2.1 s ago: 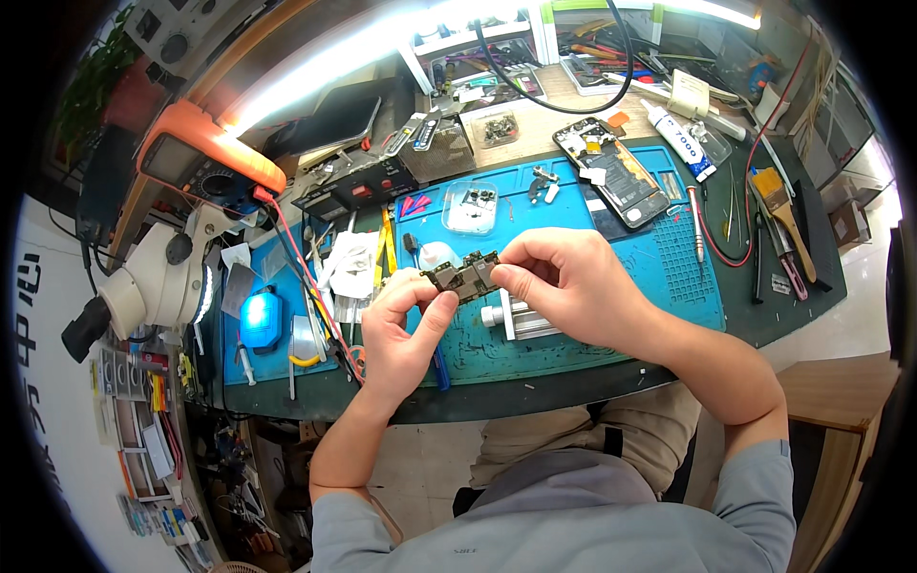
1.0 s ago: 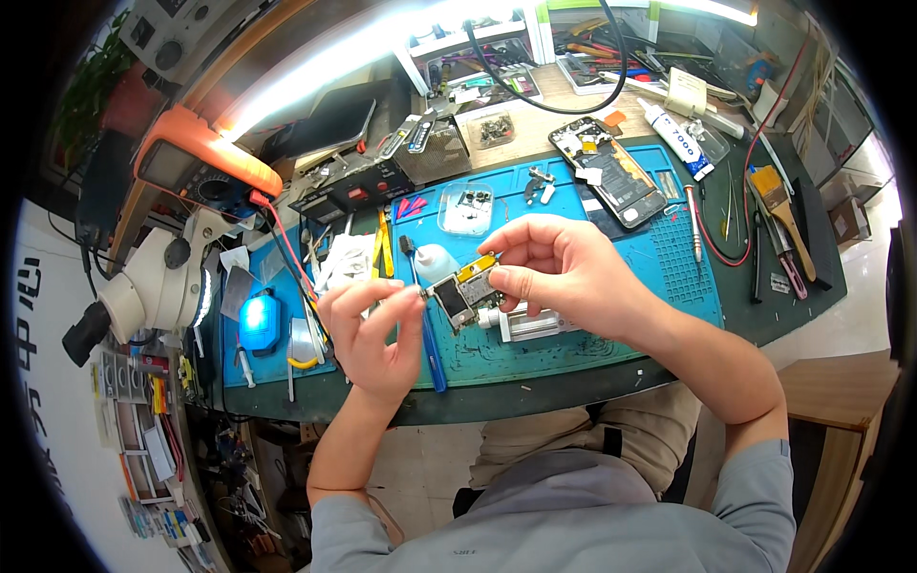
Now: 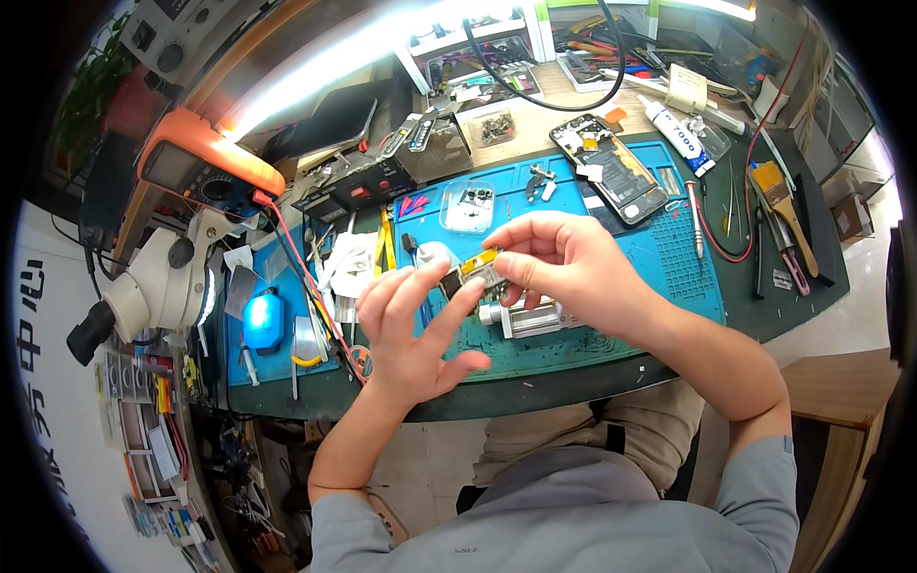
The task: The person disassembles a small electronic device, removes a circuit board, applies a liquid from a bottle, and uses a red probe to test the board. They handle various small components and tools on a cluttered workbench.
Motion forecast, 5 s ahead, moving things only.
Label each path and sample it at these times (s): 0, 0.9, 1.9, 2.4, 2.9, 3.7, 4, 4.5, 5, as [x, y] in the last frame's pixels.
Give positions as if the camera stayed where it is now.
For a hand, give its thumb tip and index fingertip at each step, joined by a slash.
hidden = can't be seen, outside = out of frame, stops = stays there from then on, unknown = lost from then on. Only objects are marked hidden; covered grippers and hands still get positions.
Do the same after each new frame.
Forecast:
small phone circuit board: [473, 278] [476, 278] [533, 156] [549, 143] [571, 137] [569, 176] [559, 178] [554, 262] [555, 259]
metal circuit board vise: [532, 317] [532, 317] [551, 309] [281, 414] [242, 344] [249, 310] [248, 321] stops
left hand: [495, 362]/[474, 290] [477, 351]/[457, 279] [524, 336]/[519, 263] [303, 438]/[256, 424] [257, 358]/[224, 354] [264, 328]/[230, 323] [255, 336]/[220, 328] [455, 256]/[401, 190] [453, 266]/[395, 218]
right hand: [498, 261]/[486, 252] [499, 258]/[485, 247] [564, 145]/[550, 131] [580, 134]/[564, 118] [602, 129]/[586, 114] [599, 164]/[583, 151] [594, 174]/[579, 157] [579, 263]/[570, 238] [580, 284]/[577, 259]

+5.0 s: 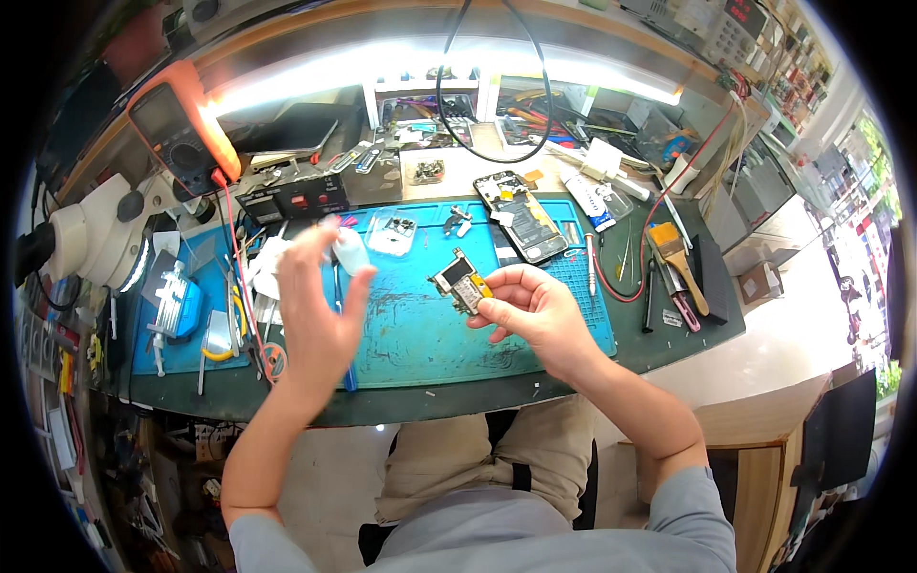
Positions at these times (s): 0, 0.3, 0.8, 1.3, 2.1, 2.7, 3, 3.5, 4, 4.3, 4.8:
small phone circuit board: [463, 284] [446, 278] [459, 303] [457, 301] [460, 336] [452, 333] [452, 336] [456, 335] [456, 318] [455, 315] [452, 302]
red and black test probe leads: [602, 241] [602, 241] [602, 241] [602, 241] [602, 241] [602, 241] [602, 241] [602, 241] [601, 232] [613, 241] [622, 219]
left hand: [374, 277]/[334, 224] [460, 293]/[456, 289] [453, 319]/[452, 312] [447, 315]/[447, 300] [454, 335]/[461, 300] [446, 330]/[449, 300] [448, 336]/[450, 304] [449, 332]/[454, 301] [455, 326]/[461, 292] [454, 320]/[453, 291] [452, 308]/[451, 279]
right hand: [484, 305]/[482, 286] [473, 301]/[485, 274] [463, 300]/[473, 302] [461, 308]/[466, 296] [622, 254]/[629, 243] [683, 47]/[714, 38] [689, 44]/[719, 40] [723, 71]/[735, 57] [596, 241]/[607, 240] [606, 261]/[603, 257] [623, 235]/[617, 214]

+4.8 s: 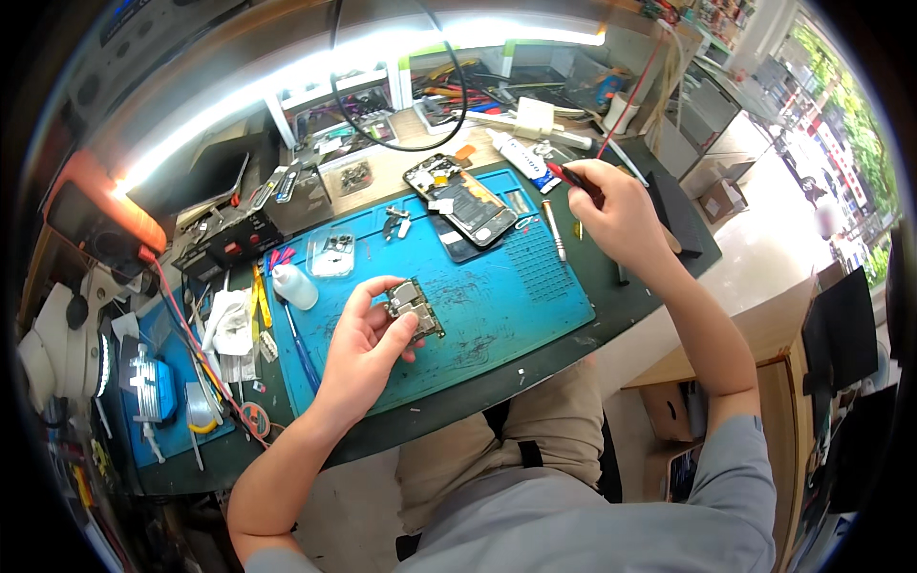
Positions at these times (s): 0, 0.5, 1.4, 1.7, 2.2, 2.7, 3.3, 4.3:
small phone circuit board: [413, 309] [416, 327] [421, 324] [419, 323] [421, 324] stops
red and black test probe leads: [572, 178] [460, 300] [464, 305] [464, 310] [459, 301] [460, 305] [459, 307] [472, 325]
left hand: [414, 316]/[406, 285] [424, 328]/[414, 304] [423, 325]/[416, 304] [420, 323]/[410, 302] [422, 325]/[413, 304] [425, 327]/[416, 306] [426, 326]/[418, 307] [418, 336]/[420, 321]
right hand: [576, 193]/[565, 172] [460, 315]/[458, 298] [452, 325]/[449, 303] [462, 322]/[456, 302] [461, 311]/[453, 299] [463, 311]/[455, 302] [463, 313]/[452, 302] [454, 336]/[440, 313]

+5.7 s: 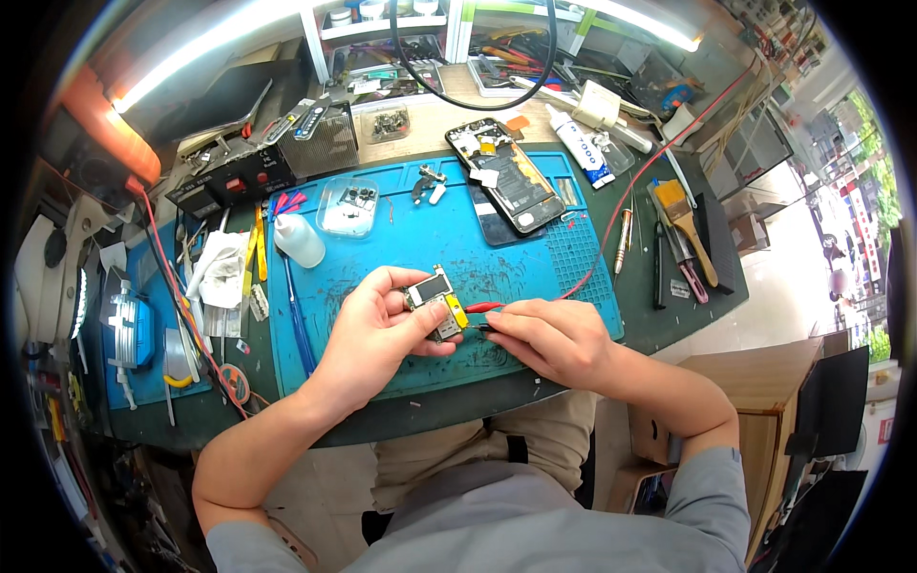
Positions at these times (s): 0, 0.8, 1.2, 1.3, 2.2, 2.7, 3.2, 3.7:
small phone circuit board: [437, 305] [441, 314] [437, 318] [436, 317] [439, 316] [441, 315] [438, 324] [436, 306]
left hand: [439, 303]/[431, 282] [436, 286]/[437, 294] [436, 282]/[431, 295] [436, 282]/[431, 295] [432, 279]/[433, 296] [437, 283]/[434, 292] [438, 289]/[435, 300] [439, 297]/[435, 283]

